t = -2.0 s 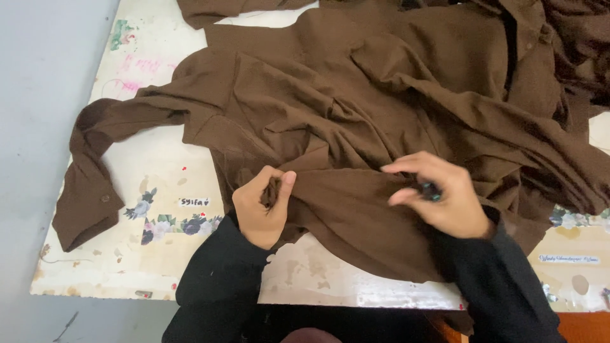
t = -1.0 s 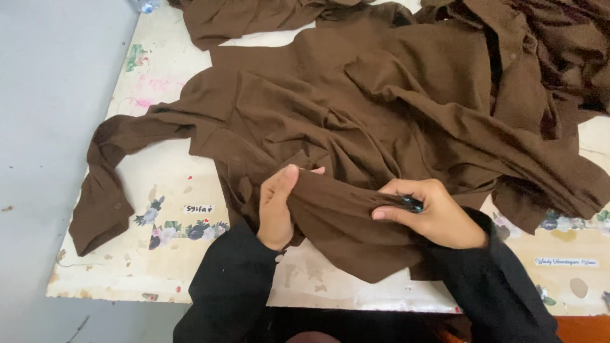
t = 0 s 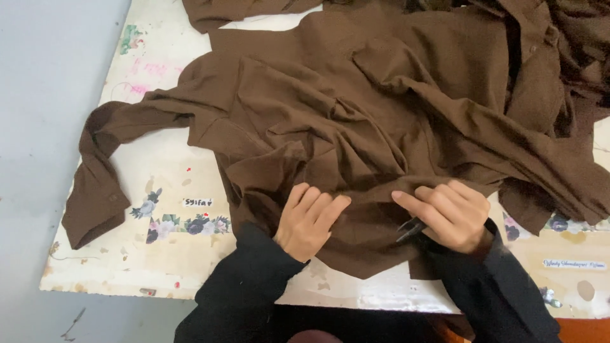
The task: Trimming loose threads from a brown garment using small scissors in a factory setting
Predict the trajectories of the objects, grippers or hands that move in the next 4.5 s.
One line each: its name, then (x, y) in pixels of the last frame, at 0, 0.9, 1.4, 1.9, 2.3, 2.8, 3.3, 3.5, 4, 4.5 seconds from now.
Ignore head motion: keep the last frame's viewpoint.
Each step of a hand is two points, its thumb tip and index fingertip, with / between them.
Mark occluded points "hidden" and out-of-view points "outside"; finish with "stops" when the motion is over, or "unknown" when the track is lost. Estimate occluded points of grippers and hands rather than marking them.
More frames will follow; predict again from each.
small thread snips: (411, 230) (401, 241) (422, 228) (396, 203) (386, 241) (396, 209) (396, 211) (399, 208) (395, 212) (403, 212)
left hand: (350, 209)/(343, 206) (358, 206)/(364, 207) (363, 215)/(370, 211) (356, 209)/(361, 206) (363, 217)/(366, 210) (358, 214)/(362, 210) (360, 215)/(364, 213) (357, 213)/(362, 211) (360, 215)/(364, 211) (365, 225)/(367, 222)
right hand: (410, 204)/(397, 195) (369, 216)/(369, 198) (392, 202)/(382, 218) (380, 212)/(383, 193) (371, 214)/(366, 209) (379, 210)/(383, 191) (377, 212)/(368, 207) (382, 209)/(372, 204) (383, 213)/(369, 210) (375, 224)/(388, 183)

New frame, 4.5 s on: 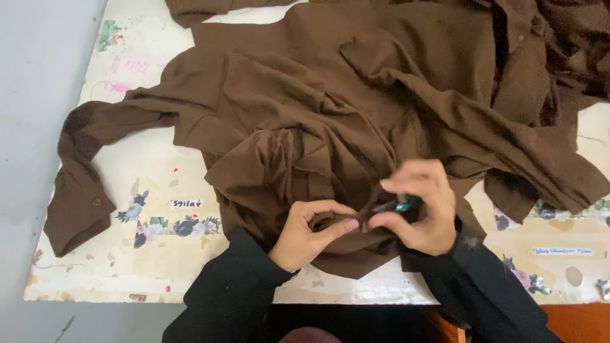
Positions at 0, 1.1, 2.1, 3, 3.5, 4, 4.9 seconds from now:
small thread snips: (394, 206) (436, 173) (477, 159) (404, 185) (440, 178) (403, 195) (397, 196)
left hand: (357, 221)/(359, 217) (288, 150)/(268, 181) (317, 175)/(309, 181) (307, 166)/(327, 171) (283, 154)/(282, 180) (367, 209)/(362, 200) (344, 194)/(346, 211)
right hand: (367, 219)/(379, 178) (400, 170)/(400, 177) (447, 151)/(445, 163) (378, 190)/(372, 177) (404, 174)/(395, 175) (362, 204)/(361, 189) (372, 197)/(371, 176)

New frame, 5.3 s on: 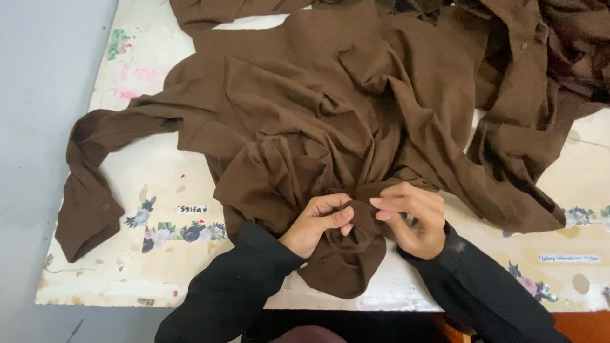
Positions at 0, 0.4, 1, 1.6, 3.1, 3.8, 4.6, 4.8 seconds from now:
small thread snips: (410, 219) (390, 213) (479, 222) (582, 232) hidden (377, 96) (396, 74) (395, 72)
brown long-sleeved shirt: (326, 135) (326, 134) (337, 167) (349, 230) hidden hidden hidden hidden
brown long-sleeved shirt: (234, 11) (234, 11) (234, 11) (234, 11) (234, 11) (234, 11) outside (232, 20)
left hand: (354, 207)/(353, 225) (361, 205)/(360, 217) (288, 256)/(265, 224) (258, 204)/(239, 170) (345, 159)/(334, 137) (256, 65)/(233, 55) (250, 55)/(241, 48) (263, 89)/(253, 84)
right hand: (374, 210)/(368, 199) (363, 208)/(361, 200) (594, 136)/outside (541, 210)/(539, 197) outside (376, 101)/(381, 81) (398, 79)/(403, 65) (401, 82)/(404, 67)

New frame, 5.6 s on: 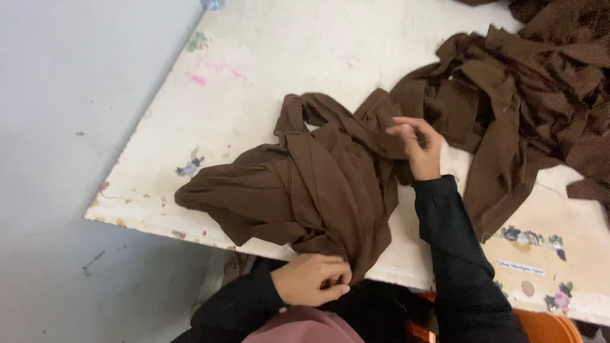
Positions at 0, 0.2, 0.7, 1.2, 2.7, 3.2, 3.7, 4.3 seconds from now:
small thread snips: (470, 134) (489, 143) (561, 178) hidden (482, 209) (510, 138) (501, 140) (490, 142)
brown long-sleeved shirt: (315, 186) (312, 194) (388, 190) (387, 138) (343, 161) (300, 99) (282, 101) (294, 103)
left hand: (344, 282)/(338, 280) (309, 227)/(311, 229) (238, 175)/(248, 169) (189, 52)/(233, 14) (283, 200)/(289, 214) (254, 65)/(208, 35) (237, 137)/(245, 128) (227, 108)/(196, 84)
right hand: (403, 129)/(394, 123) (344, 195)/(348, 154) (488, 142)/(501, 143) (595, 60)/(588, 74) (457, 206)/(462, 203) (481, 130)/(480, 119) (430, 135)/(425, 127) (469, 136)/(472, 117)

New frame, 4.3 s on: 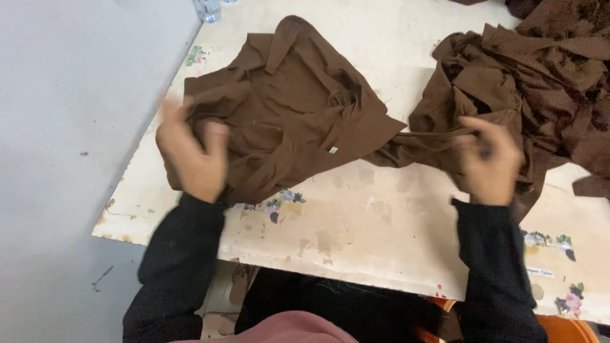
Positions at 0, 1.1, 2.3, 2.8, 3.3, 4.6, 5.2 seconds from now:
small thread snips: (484, 148) (511, 167) (420, 140) (368, 166) (393, 155) (379, 163) (452, 139)
brown long-sleeved shirt: (286, 119) (329, 164) (322, 81) (321, 72) (326, 79) (327, 72) (326, 70)
left hand: (220, 129)/(189, 107) (320, 191)/(322, 176) (378, 173)/(370, 164) (343, 131)/(346, 129) (357, 146)/(358, 145) (362, 161)/(355, 169) (386, 116)/(389, 122)
right hand: (463, 143)/(465, 124) (471, 165)/(481, 124) (403, 129)/(421, 107) (346, 169)/(356, 140) (380, 140)/(386, 130) (370, 158)/(368, 159) (407, 134)/(412, 127)

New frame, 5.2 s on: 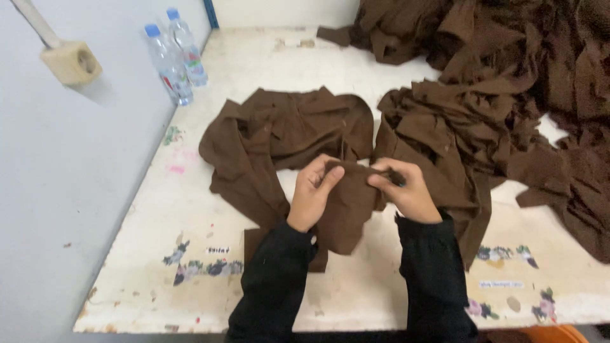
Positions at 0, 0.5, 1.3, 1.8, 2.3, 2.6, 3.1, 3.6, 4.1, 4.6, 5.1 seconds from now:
small thread snips: (395, 177) (408, 170) (438, 151) (396, 173) (389, 195) (379, 199) (373, 175) (375, 173) (369, 173) (379, 175) (399, 170)
brown long-sleeved shirt: (286, 138) (298, 126) (289, 125) (292, 120) (293, 113) (295, 112) (291, 111) (289, 111) (287, 111) (287, 112) (294, 120)
left hand: (340, 166)/(344, 171) (341, 164)/(346, 187) (365, 200)/(346, 212) (352, 183)/(320, 131) (338, 169)/(289, 128) (336, 166)/(276, 136) (335, 172)/(275, 133) (335, 173)/(277, 130) (334, 172)/(278, 127) (334, 176)/(278, 130) (343, 161)/(322, 129)
right hand: (360, 178)/(363, 172) (377, 161)/(373, 163) (414, 133)/(419, 130) (367, 161)/(368, 163) (356, 170)/(352, 172) (365, 163)/(356, 174) (356, 174)/(362, 159) (355, 171)/(352, 173) (351, 176)/(347, 171) (362, 174)/(367, 161) (374, 160)/(383, 179)

